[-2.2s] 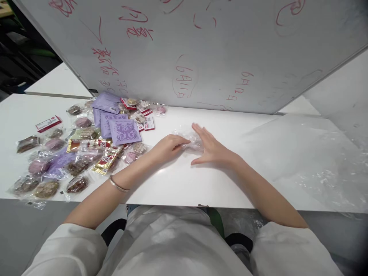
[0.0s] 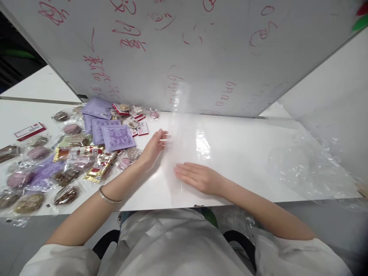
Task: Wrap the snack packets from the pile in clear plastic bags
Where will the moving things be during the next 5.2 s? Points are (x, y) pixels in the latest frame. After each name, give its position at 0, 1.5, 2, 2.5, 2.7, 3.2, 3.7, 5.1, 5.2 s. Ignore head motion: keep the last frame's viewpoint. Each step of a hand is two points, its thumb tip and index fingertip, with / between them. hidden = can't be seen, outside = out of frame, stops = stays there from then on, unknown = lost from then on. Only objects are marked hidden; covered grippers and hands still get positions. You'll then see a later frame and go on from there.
clear plastic bag: (190, 146) (183, 157) (176, 162) (168, 167) (166, 163) (166, 163) (166, 163) (193, 165) (194, 168)
purple sachet: (118, 136) (118, 136) (119, 138) (143, 100) (180, 147) (182, 154) stops
purple sachet: (99, 130) (99, 130) (99, 130) (99, 130) (99, 130) (101, 133) (137, 110) (183, 147) (183, 147)
left hand: (163, 128)/(168, 133) (162, 137)/(158, 136) unknown
right hand: (186, 177)/(172, 177) (230, 112)/(226, 102) (124, 148)/(126, 135) (156, 118)/(142, 107) (191, 150)/(177, 144) (96, 135)/(114, 130) (155, 124)/(141, 113) (233, 192)/(218, 171) (237, 191)/(219, 169)

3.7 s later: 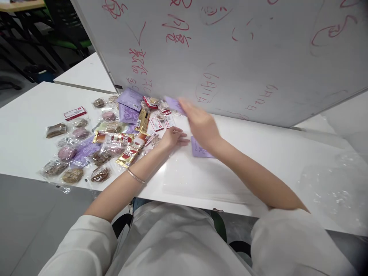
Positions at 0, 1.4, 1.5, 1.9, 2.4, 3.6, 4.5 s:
clear plastic bag: (202, 163) (228, 168) (231, 171) (234, 185) (211, 147) (210, 146) (212, 151)
purple sachet: (174, 104) (212, 147) (212, 147) (212, 147) (201, 144) (208, 145) hidden
right hand: (187, 120)/(175, 108) (261, 204)/(245, 178) (267, 203)/(247, 176) (281, 194)/(251, 176) (235, 137)/(235, 146) (246, 126)/(239, 132) (234, 169)/(228, 172)

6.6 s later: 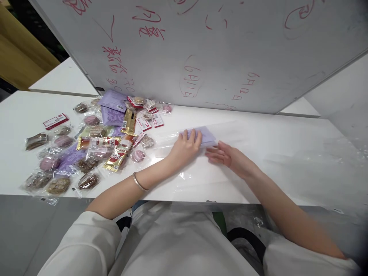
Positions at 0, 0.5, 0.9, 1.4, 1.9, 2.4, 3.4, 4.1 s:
clear plastic bag: (198, 139) (193, 143) (195, 138) (195, 123) (207, 137) (221, 134) (295, 106) (299, 111)
clear plastic bag: (198, 173) (198, 173) (198, 173) (198, 173) (198, 173) (198, 173) (209, 161) (186, 173)
purple sachet: (204, 137) (195, 143) (199, 141) (201, 130) (207, 138) (220, 137) (295, 106) (299, 111)
left hand: (192, 142)/(198, 133) (194, 151)/(197, 146) (193, 143)/(196, 139) (197, 139)/(190, 116) (201, 145)/(205, 138) (204, 136)/(200, 132) (202, 160)/(205, 142) (167, 146)/(167, 134)
right hand: (219, 140)/(214, 145) (208, 147)/(196, 136) (205, 145)/(194, 133) (209, 140)/(200, 126) (208, 145)/(199, 142) (224, 134)/(220, 128) (272, 104)/(273, 111) (192, 162)/(186, 145)

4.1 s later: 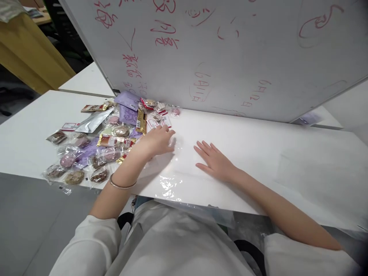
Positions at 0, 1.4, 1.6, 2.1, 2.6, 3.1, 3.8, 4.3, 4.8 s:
clear plastic bag: (190, 175) (195, 168) (195, 168) (199, 169) (208, 175) (201, 167) (200, 171) (203, 182) (207, 166)
small round beige wrapped snack: hidden (206, 152) (206, 152) (207, 154) (210, 158) (214, 163) (211, 182) (213, 193) (218, 166)
small round pink wrapped snack: hidden (159, 155) (187, 157) (189, 155) (189, 155) (193, 167) (190, 175) (191, 188) (199, 166)
left hand: (173, 147)/(174, 136) (161, 155)/(156, 151) (187, 161)/(189, 153) (164, 176)/(178, 169) (162, 189)/(179, 164) (182, 154)/(181, 146) (183, 203)/(196, 174) (175, 201)/(196, 181) (188, 164)/(182, 172)
right hand: (197, 164)/(192, 147) (204, 159)/(199, 147) (208, 154)/(202, 143) (231, 187)/(221, 178) (224, 160)/(208, 171) (223, 163)/(221, 166) (226, 170)/(227, 163) (226, 200)/(214, 186) (229, 162)/(227, 171)

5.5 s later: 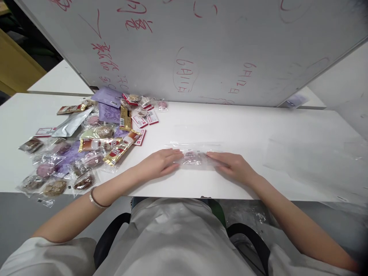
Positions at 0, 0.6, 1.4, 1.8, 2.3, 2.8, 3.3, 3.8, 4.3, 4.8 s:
clear plastic bag: (195, 156) (195, 142) (196, 145) (191, 143) (197, 137) (205, 137) (329, 109) (311, 103) (299, 98) (295, 106)
small round beige wrapped snack: (205, 157) (200, 142) (199, 144) (196, 144) (201, 136) (213, 136) hidden hidden hidden hidden
small round pink wrapped snack: (190, 159) (188, 142) (187, 145) (185, 142) (190, 136) (197, 136) hidden hidden hidden hidden
clear plastic bag: hidden hidden hidden hidden hidden hidden (316, 143) (316, 143) (316, 143) (262, 154)
left hand: (178, 166)/(184, 158) (179, 150)/(188, 141) (178, 152)/(185, 140) (173, 145)/(182, 135) (192, 135)/(195, 130) (200, 131)/(202, 130) (211, 132)/(214, 133) (213, 132)/(214, 130) (212, 135)/(213, 131) (220, 151)/(218, 148)
right hand: (217, 164)/(205, 155) (208, 147)/(207, 133) (204, 149)/(206, 138) (208, 148)/(200, 134) (211, 134)/(201, 124) (203, 134)/(197, 129) (335, 106)/(336, 101) unknown

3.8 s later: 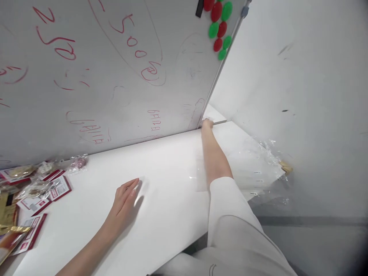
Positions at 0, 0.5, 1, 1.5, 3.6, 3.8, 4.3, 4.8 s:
clear plastic bag: (202, 170) (202, 170) (184, 193) (114, 223) (130, 220) (129, 218) (134, 203) (124, 207)
clear plastic bag with small black print: hidden hidden hidden (124, 255) (149, 195) (172, 171) (180, 179) (180, 179)
gold and red snack packet: (10, 242) (10, 242) (10, 242) (10, 242) (10, 242) (10, 242) (10, 242) (9, 251)
left hand: (134, 189)/(141, 180) (136, 191)/(141, 181) (142, 212)/(146, 203) (56, 245)/(78, 226) (100, 255)/(100, 224) (96, 257)/(98, 226) (100, 238)/(98, 215) outside

